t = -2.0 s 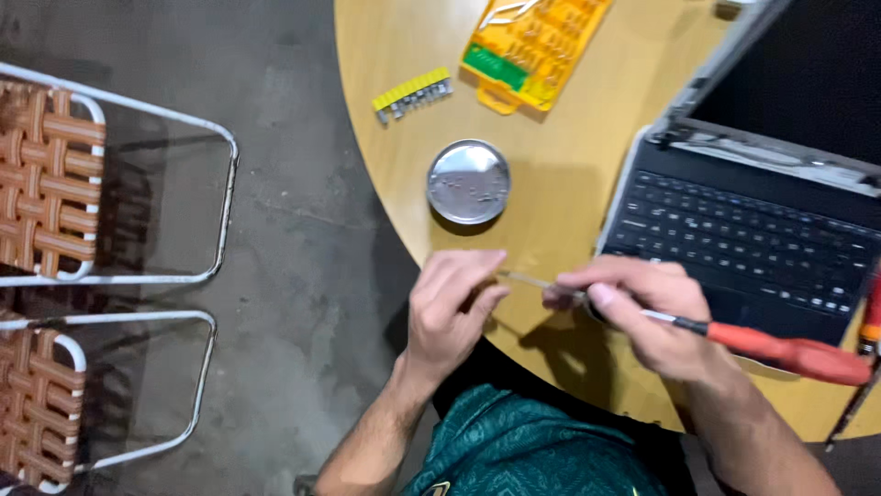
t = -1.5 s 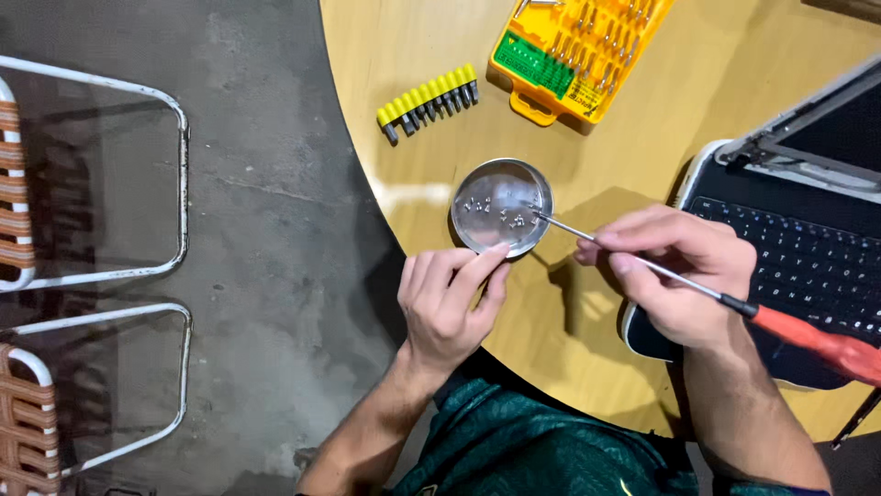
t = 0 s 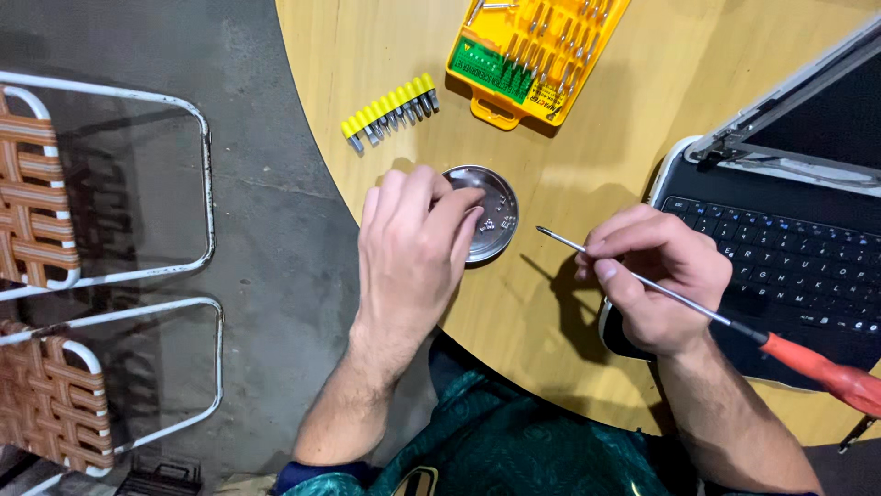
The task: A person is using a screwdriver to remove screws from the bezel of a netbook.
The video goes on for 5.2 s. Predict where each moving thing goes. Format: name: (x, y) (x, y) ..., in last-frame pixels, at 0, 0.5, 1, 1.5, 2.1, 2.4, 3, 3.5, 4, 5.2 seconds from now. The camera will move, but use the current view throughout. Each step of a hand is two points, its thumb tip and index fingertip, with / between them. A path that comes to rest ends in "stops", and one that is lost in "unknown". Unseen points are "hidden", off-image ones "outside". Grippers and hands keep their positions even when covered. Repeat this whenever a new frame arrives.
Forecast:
long red-handled screwdriver: (746, 332) (745, 333) (641, 343) (607, 337) (597, 321) (599, 324) outside outside outside outside
left hand: (478, 205)/(474, 194) (492, 204)/(485, 185) (409, 289)/(392, 266) (461, 269)/(398, 226) (476, 272)/(402, 228) (478, 273)/(405, 227) (681, 399)/(695, 373) outside outside outside
right hand: (600, 255)/(603, 254) (597, 253)/(600, 253) (545, 262)/(532, 244) (511, 258)/(512, 262) (507, 254)/(510, 256) (508, 255)/(506, 259) (827, 437)/(813, 425) outside outside outside

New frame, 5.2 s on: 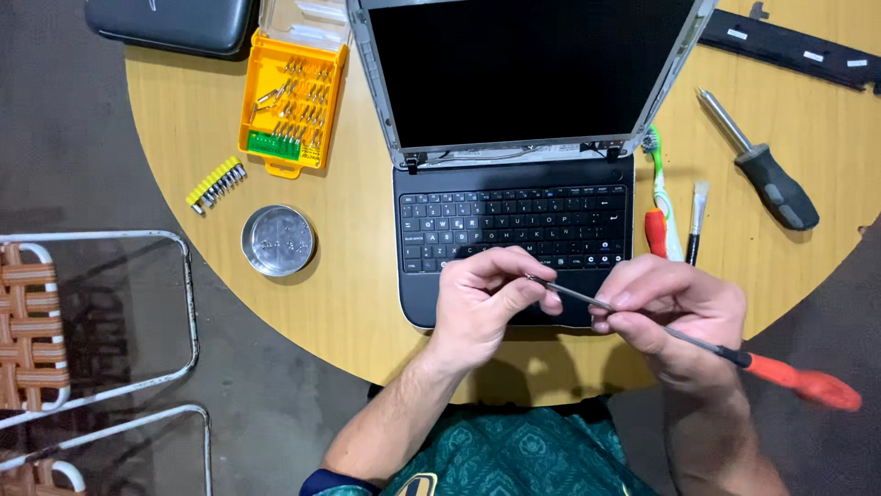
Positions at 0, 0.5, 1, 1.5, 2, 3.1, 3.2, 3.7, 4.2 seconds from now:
long red-handled screwdriver: (727, 354) (726, 364) (506, 312) (409, 297) (419, 284) (473, 301) (463, 304) (445, 322) (443, 373)
left hand: (544, 281)/(549, 275) (540, 280)/(549, 267) (236, 248)/(237, 238) (274, 239)/(267, 233) (293, 237)/(284, 237) (310, 234)/(310, 237) (312, 232)/(312, 235) (323, 233)/(318, 233) (385, 301)/(390, 294)
right hand: (611, 321)/(621, 307) (613, 327)/(623, 311) (426, 305)/(428, 288) (357, 287)/(362, 277) (365, 275)/(369, 266) (400, 288)/(405, 279) (388, 286)/(394, 282) (377, 283)/(364, 279) (385, 313)/(381, 306)

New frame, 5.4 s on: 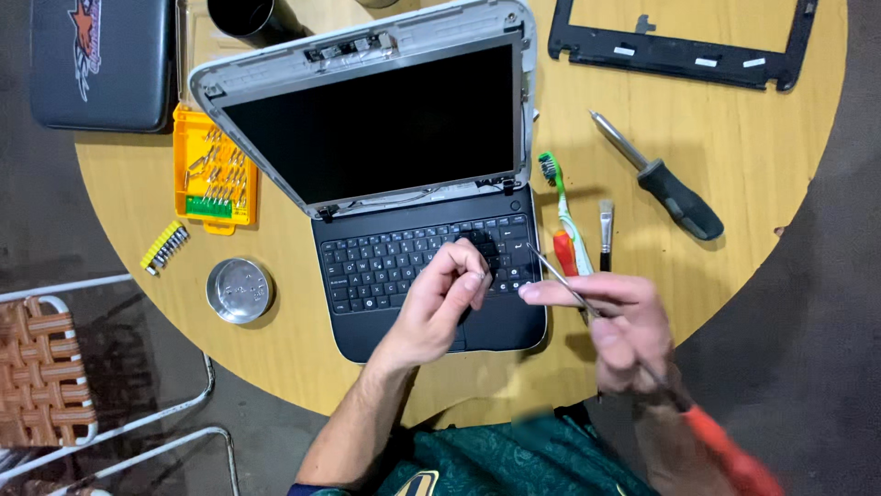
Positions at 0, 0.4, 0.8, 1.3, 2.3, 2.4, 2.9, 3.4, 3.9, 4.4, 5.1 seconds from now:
long red-handled screwdriver: (672, 394) (748, 390) (738, 406) (746, 422) (728, 431) (723, 428) (651, 413) (566, 405) (456, 388) (380, 322) (372, 315)
tiny metal screw: hidden hidden (499, 331) (504, 337) (493, 350) (489, 350) (448, 342) (389, 342) (313, 302) (266, 235) (271, 238)
left hand: (477, 275)/(482, 285) (474, 306)/(479, 315) (487, 320)/(493, 326) (491, 334)/(498, 338) (486, 347)/(488, 348) (480, 347)/(485, 346) (442, 341)/(445, 336) (391, 342)/(394, 336) (311, 228)/(251, 191) (326, 203)/(309, 178) (309, 206)/(306, 197)
right hand: (610, 318)/(540, 285) (636, 381)/(596, 344) (630, 390)/(583, 349) (638, 403)/(591, 359) (560, 386)/(556, 364) (550, 385)/(549, 362) (505, 370)/(499, 347) (447, 363)/(437, 348) (351, 327)/(350, 312) (299, 269)/(298, 247) (298, 265)/(301, 250)

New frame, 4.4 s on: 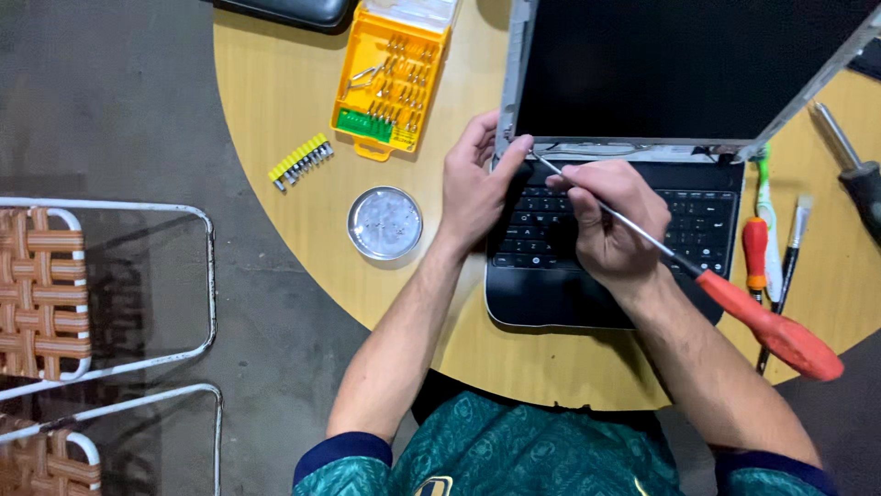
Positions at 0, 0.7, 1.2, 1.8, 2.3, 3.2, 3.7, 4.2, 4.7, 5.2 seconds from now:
long red-handled screwdriver: (686, 265) (652, 259) (641, 261) (611, 243) (594, 250) (540, 274) (521, 279) (535, 268) (529, 259) (540, 249)
tiny metal screw: (530, 150) (521, 158) (515, 156) (499, 148) (497, 148) (499, 143) (497, 147) (498, 147) hidden hidden
left hand: (533, 140)/(516, 110) (523, 139)/(517, 129) (524, 142)/(516, 136) (522, 142)/(517, 137) (521, 142)/(515, 138) (524, 281)/(509, 258) (532, 300)/(547, 278) (527, 265)/(546, 257) (527, 250)/(549, 239) (522, 215)/(534, 212)
right hand: (569, 195)/(561, 171) (556, 192)/(547, 178) (550, 196)/(542, 175) (529, 184)/(524, 165) (520, 185)/(518, 166) (497, 180)/(511, 172) (492, 201)/(484, 190) (501, 191)/(510, 183) (493, 183)/(490, 173) (506, 203)/(494, 172)

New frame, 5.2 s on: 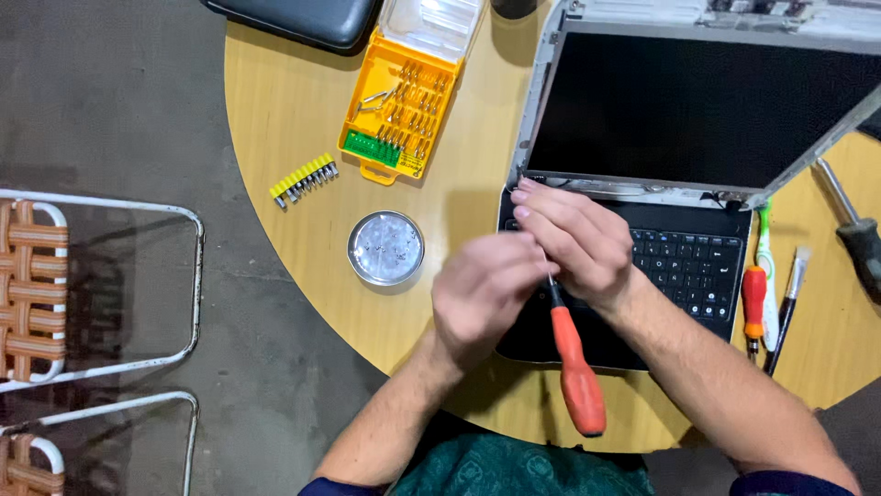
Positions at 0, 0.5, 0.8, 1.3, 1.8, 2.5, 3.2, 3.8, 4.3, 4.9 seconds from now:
long red-handled screwdriver: (555, 295) (547, 298) (550, 300) (553, 299) (555, 300) (561, 299) (559, 309) (597, 375) (509, 272) (489, 277)
left hand: (539, 259)/(551, 257) (540, 179)/(537, 162) (541, 180)/(533, 168) (539, 179)/(530, 171) (538, 178)/(530, 172) (538, 182)/(529, 174) (539, 184)/(531, 174) (409, 341)/(413, 335) (374, 295)/(370, 289) (396, 272)/(339, 239)
right hand: (522, 245)/(510, 211) (532, 229)/(510, 214) (525, 219)/(521, 212) (517, 208)/(517, 218) (528, 214)/(513, 214) (516, 214)/(531, 226) (527, 217)/(528, 215) (476, 327)/(462, 303) (418, 247)/(402, 252) (415, 252)/(403, 244)

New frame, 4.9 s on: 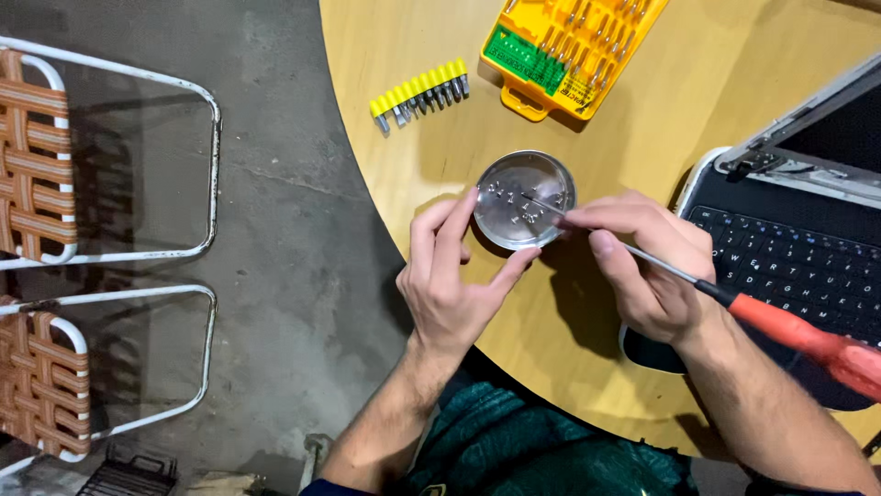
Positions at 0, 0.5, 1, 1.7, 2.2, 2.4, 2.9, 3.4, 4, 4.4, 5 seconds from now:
long red-handled screwdriver: (716, 293) (768, 278) (740, 277) (761, 289) (799, 263) (804, 254) (816, 254) (816, 252) (811, 253) (813, 251) (819, 255)
left hand: (531, 241)/(470, 189) (530, 238)/(480, 205) (529, 239)/(485, 215) (530, 239)/(489, 218) (560, 238)/(541, 202) (562, 229)/(556, 208) (512, 199)/(525, 175) (511, 247)/(519, 221) (526, 241)/(518, 216) (497, 239)/(516, 217) (504, 223)/(517, 226)
right hand: (590, 231)/(566, 213) (646, 222)/(614, 225) (632, 226)/(608, 236) (648, 225)/(617, 223) (668, 226)/(634, 225) (669, 221)/(636, 224) (687, 214)/(647, 217) (688, 212)/(652, 216) (680, 211)/(646, 218) (683, 210)/(649, 217) (689, 211)/(644, 228)

